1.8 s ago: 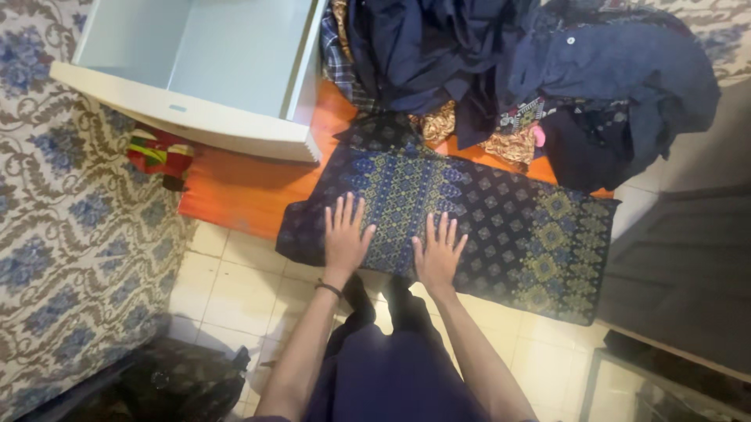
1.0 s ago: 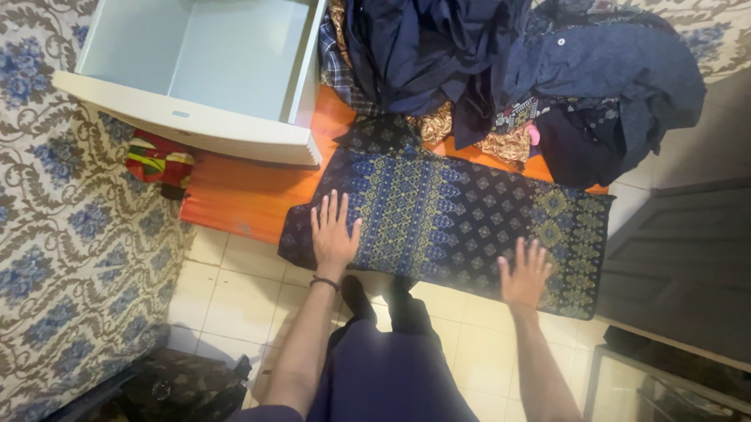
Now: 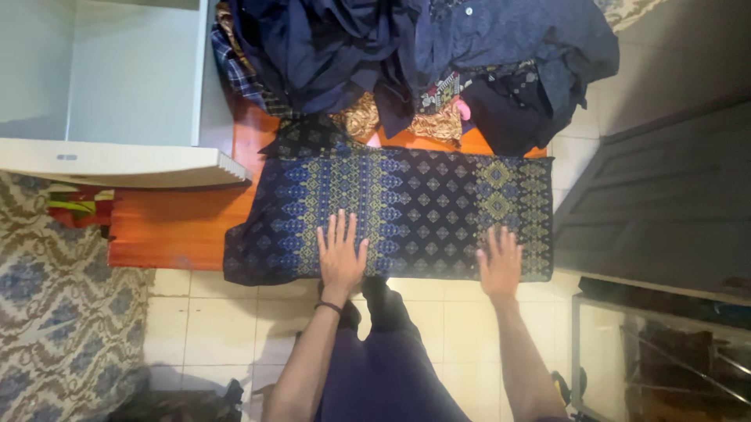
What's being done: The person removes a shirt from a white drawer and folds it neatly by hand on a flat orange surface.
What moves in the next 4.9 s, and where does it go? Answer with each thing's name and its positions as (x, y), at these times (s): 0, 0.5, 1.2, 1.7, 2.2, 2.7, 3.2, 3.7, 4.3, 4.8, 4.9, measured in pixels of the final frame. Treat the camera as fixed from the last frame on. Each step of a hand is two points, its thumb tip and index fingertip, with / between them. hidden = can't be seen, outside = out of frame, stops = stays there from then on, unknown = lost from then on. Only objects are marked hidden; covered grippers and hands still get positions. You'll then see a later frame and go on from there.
navy and gold batik shirt: (397, 216) (397, 216) (398, 220) (401, 218) (405, 226) (400, 237) stops
left hand: (365, 241)/(351, 214) (360, 226)/(352, 205) (326, 161)/(304, 130) (301, 154)/(304, 129) (299, 221)/(309, 197) (297, 282)/(306, 254) (294, 255)/(271, 241) (259, 200)/(250, 204) (248, 202)/(246, 204) (266, 250)/(258, 252) (260, 248)/(257, 250)
right hand: (482, 249)/(495, 227) (523, 224)/(545, 211) (514, 166)/(520, 147) (527, 165)/(531, 163) (545, 225)/(544, 216) (541, 254)/(543, 245) (515, 261)/(517, 250) (484, 245)/(501, 224) (480, 249)/(499, 227) (403, 269)/(407, 241) (402, 269)/(407, 239)

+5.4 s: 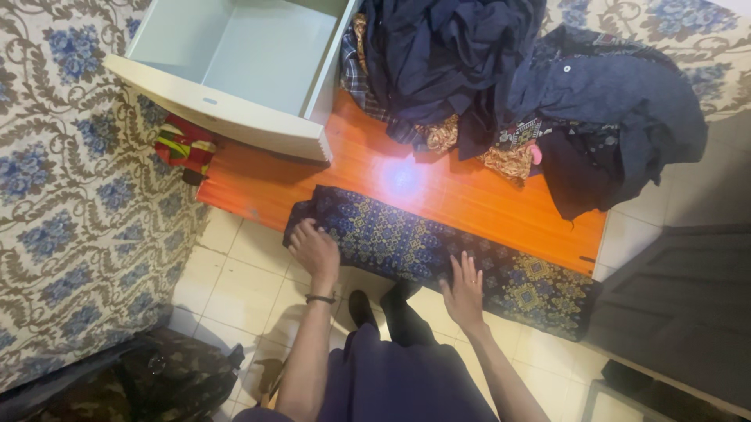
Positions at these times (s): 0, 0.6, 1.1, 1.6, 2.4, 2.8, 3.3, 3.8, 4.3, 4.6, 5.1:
navy and gold batik shirt: (441, 257) (440, 262) (440, 262) (440, 262) (440, 262) (440, 262) (440, 263) (450, 250) (453, 233) (467, 227) (467, 227)
left hand: (321, 229)/(313, 224) (354, 212)/(332, 186) (383, 222)/(373, 197) (401, 234)/(394, 210) (404, 232)/(392, 205) (397, 227)/(384, 203) (373, 208)/(374, 200) (380, 182)/(377, 182) (377, 160)/(372, 162) (414, 183)/(413, 162) (399, 168)/(378, 147)
right hand: (443, 281)/(455, 257) (398, 257)/(410, 231) (399, 253)/(411, 230) (438, 258)/(455, 235) (546, 280)/(572, 270) (543, 279)/(569, 268) (562, 281)/(565, 271) (574, 259)/(576, 258) (580, 227)/(581, 224) (524, 216)/(545, 200) (488, 211)/(508, 191)

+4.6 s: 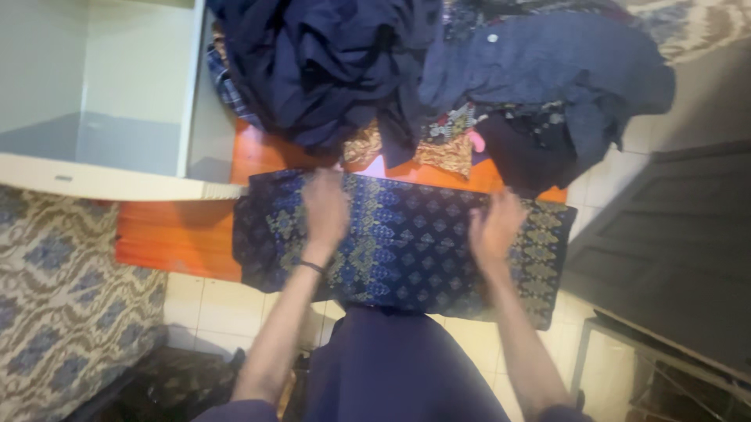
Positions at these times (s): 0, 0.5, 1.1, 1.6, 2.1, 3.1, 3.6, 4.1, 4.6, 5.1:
left hand: (344, 196)/(339, 172) (326, 179)/(299, 158) (310, 172)/(285, 145) (316, 235)/(301, 208) (316, 305)/(317, 283) (293, 235)/(292, 229) (292, 189)/(285, 179) (326, 210)/(313, 183) (313, 204)/(300, 178) (269, 287)/(241, 280)
right hand: (475, 211)/(496, 190) (435, 212)/(454, 185) (435, 212)/(454, 185) (345, 255)/(349, 222) (361, 311)/(352, 288) (364, 238)/(368, 228) (362, 192)/(368, 177) (332, 218)/(337, 187) (333, 217)/(343, 184) (342, 292)/(344, 264)

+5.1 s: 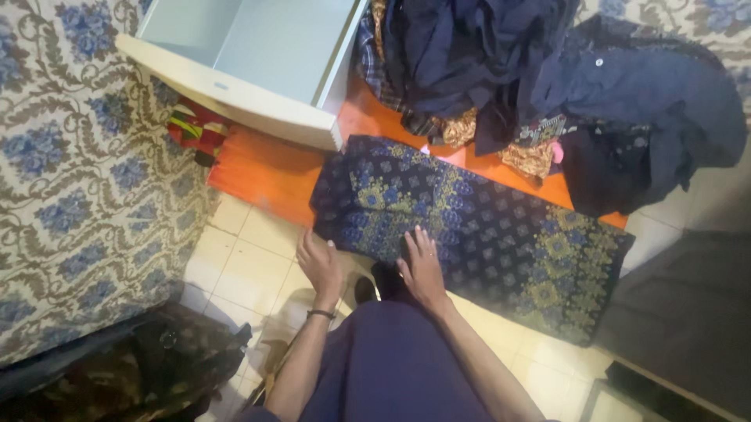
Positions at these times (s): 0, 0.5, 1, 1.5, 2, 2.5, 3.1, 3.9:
left hand: (331, 242)/(308, 229) (379, 270)/(381, 251) (388, 274)/(392, 261) (399, 263)/(397, 259) (404, 235)/(408, 221) (350, 234)/(318, 229) (330, 243)/(322, 237) (335, 184)/(336, 177)
right hand: (399, 260)/(408, 234) (471, 311)/(482, 299) (488, 315)/(496, 306) (507, 304)/(507, 301) (521, 291)/(531, 281) (533, 315)/(558, 322) (496, 298)/(488, 295) (527, 265)/(524, 267)

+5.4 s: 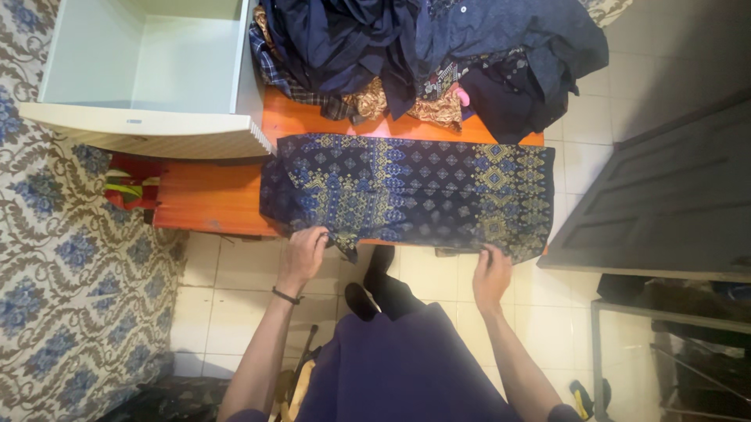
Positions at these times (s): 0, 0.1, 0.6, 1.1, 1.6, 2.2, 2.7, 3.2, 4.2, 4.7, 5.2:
navy and gold batik shirt: (408, 192) (406, 194) (406, 198) (404, 197) (411, 183) (407, 175) (401, 197) stops
left hand: (325, 237)/(326, 233) (326, 237)/(327, 233) (350, 268)/(339, 248) (337, 248)/(329, 238) (352, 174)/(336, 174) (353, 118)/(345, 104) (414, 197)/(412, 173) (414, 200)/(413, 174) (454, 202)/(457, 177) stops
right hand: (484, 253)/(485, 247) (489, 256)/(490, 250) (508, 258)/(510, 249) (500, 266)/(508, 254) (544, 214)/(540, 209) (547, 158)/(566, 143) (536, 215)/(544, 223) (550, 213)/(555, 216) (513, 198)/(523, 180) (465, 176)/(476, 154) (499, 175)/(518, 160)

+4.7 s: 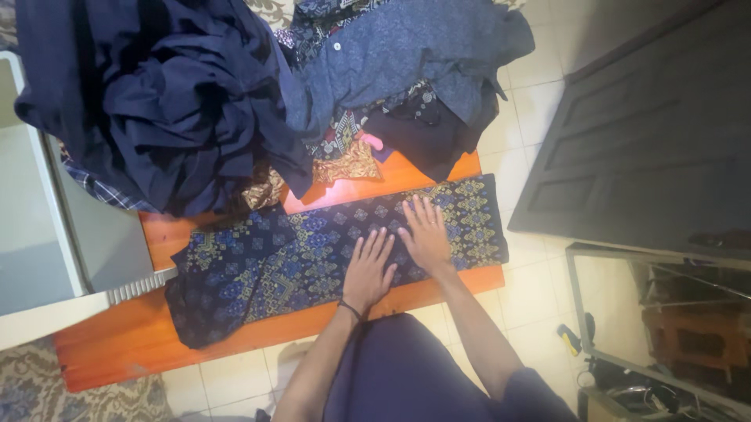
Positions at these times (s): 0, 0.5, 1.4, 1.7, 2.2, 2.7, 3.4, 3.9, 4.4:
left hand: (394, 266)/(390, 236) (392, 270)/(388, 238) (332, 309)/(321, 278) (270, 317)/(255, 288) (237, 295)/(207, 276) (229, 287)/(205, 266) (348, 280)/(335, 255) (334, 276)/(315, 255) (261, 271)/(242, 263)
right hand: (401, 227)/(407, 198) (440, 209)/(458, 185) (406, 247)/(415, 220) (369, 259)/(377, 232) (370, 258)/(377, 231) (369, 262)/(375, 234) (358, 266)/(359, 239) (440, 225)/(455, 199) (413, 225)/(427, 201)

